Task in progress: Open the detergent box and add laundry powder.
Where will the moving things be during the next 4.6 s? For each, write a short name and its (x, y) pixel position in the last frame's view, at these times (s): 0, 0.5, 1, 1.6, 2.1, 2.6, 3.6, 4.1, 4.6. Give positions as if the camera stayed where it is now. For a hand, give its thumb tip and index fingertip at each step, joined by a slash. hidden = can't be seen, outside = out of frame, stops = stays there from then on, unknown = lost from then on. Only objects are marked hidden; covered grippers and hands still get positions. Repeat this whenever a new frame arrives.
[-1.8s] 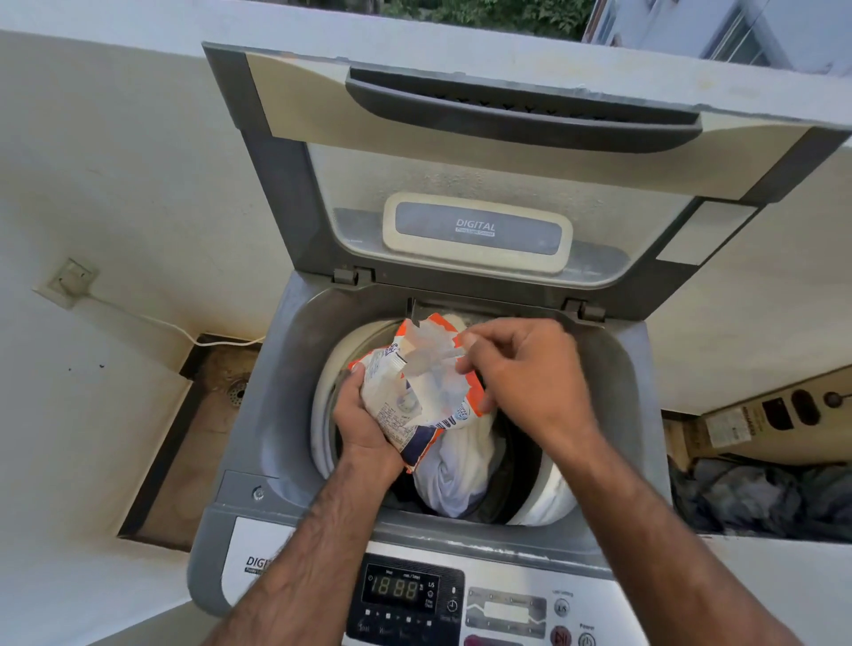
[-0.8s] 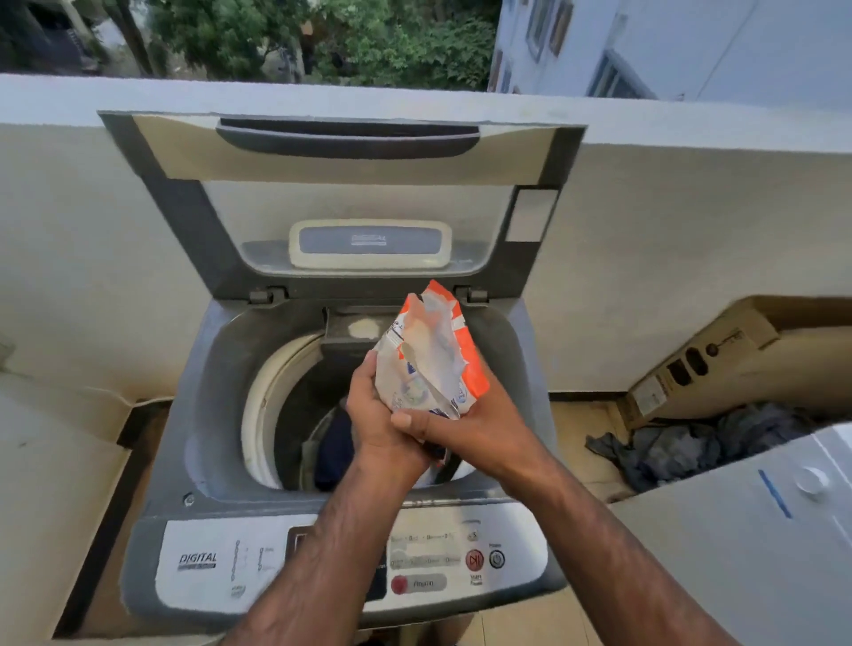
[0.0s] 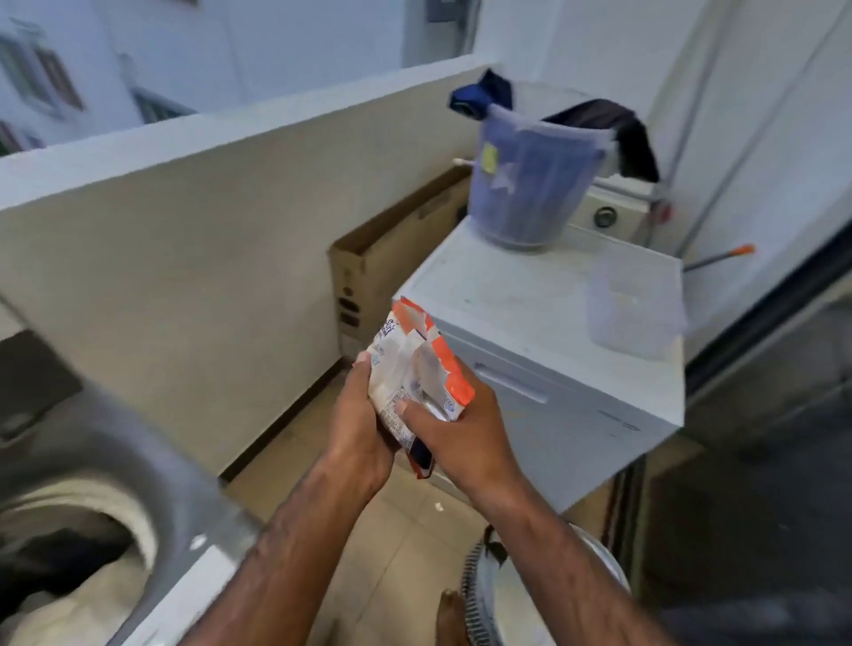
orange and white detergent packet: (417, 380) (691, 265) (682, 253) (668, 285) (667, 271) hidden hidden hidden hidden
left hand: (369, 353)/(407, 355) (638, 258)/(652, 271) (663, 236)/(669, 256) (664, 252)/(659, 270) (613, 244)/(607, 262) (316, 272)/(321, 280) outside outside outside
right hand: (405, 404)/(408, 358) (659, 280)/(679, 260) (652, 271)/(669, 248) (660, 281)/(659, 277) (622, 239)/(618, 230) (320, 277)/(302, 276) outside outside outside

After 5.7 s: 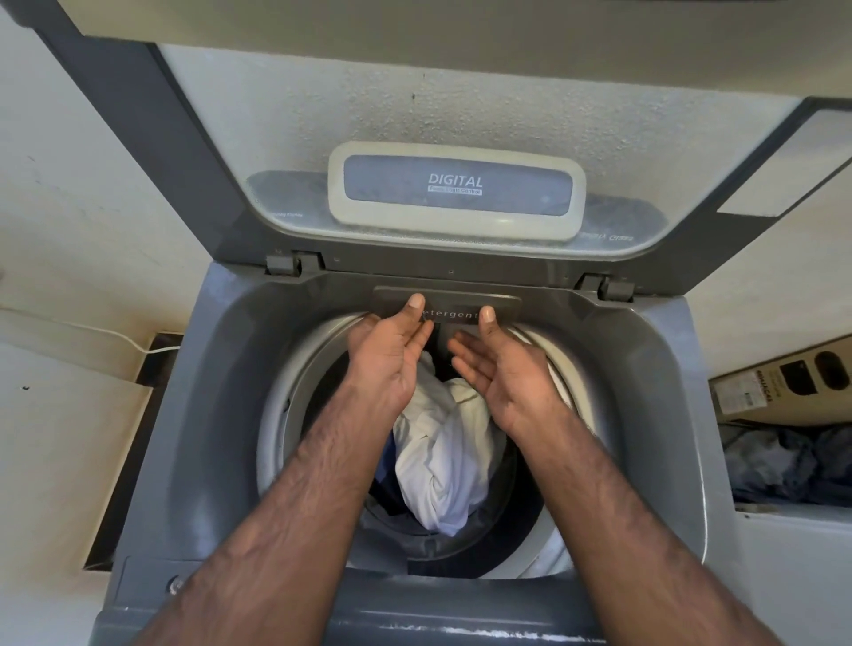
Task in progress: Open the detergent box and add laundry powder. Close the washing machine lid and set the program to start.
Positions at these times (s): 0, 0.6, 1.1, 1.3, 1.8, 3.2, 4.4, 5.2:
washing machine lid with window: (463, 127) (463, 127) (485, 128) (484, 136) (500, 240) (437, 431) (446, 457) (446, 457)
left hand: (424, 302)/(408, 296) (390, 183)/(398, 132) outside outside (504, 127)/(434, 222) (420, 558)/(401, 563) outside/(331, 638) outside/(316, 641)
right hand: (480, 312)/(465, 326) (610, 180)/(585, 153) outside outside (730, 183)/(656, 225) (522, 591)/(499, 574) outside outside

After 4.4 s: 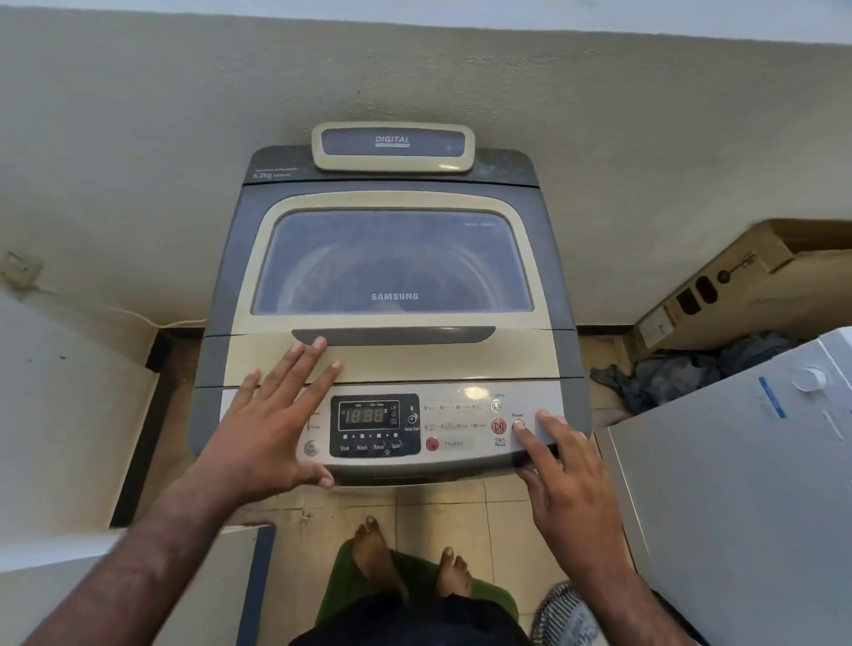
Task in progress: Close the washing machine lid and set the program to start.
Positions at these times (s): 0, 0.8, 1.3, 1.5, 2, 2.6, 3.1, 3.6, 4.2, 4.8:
left hand: (336, 483)/(333, 357) (319, 477)/(325, 354) stops
right hand: (524, 484)/(527, 428) (525, 485)/(526, 430) (480, 494)/(471, 426) (440, 514)/(431, 436) (450, 522)/(438, 439) (455, 517)/(435, 435) (446, 498)/(428, 426) stops

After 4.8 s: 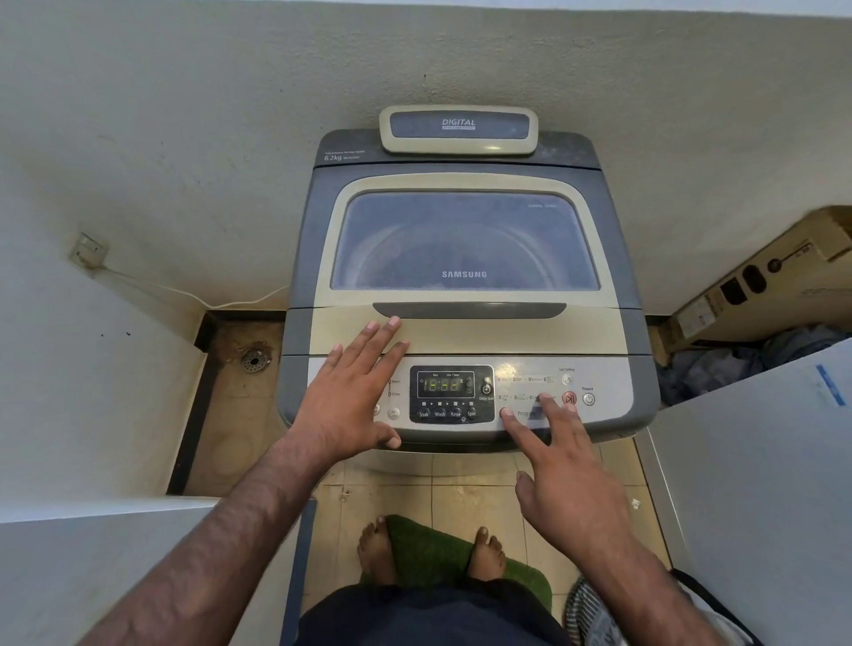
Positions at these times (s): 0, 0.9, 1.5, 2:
right hand: (519, 464)/(505, 394) (542, 475)/(534, 408) (535, 467)/(537, 401) (527, 473)/(533, 403)

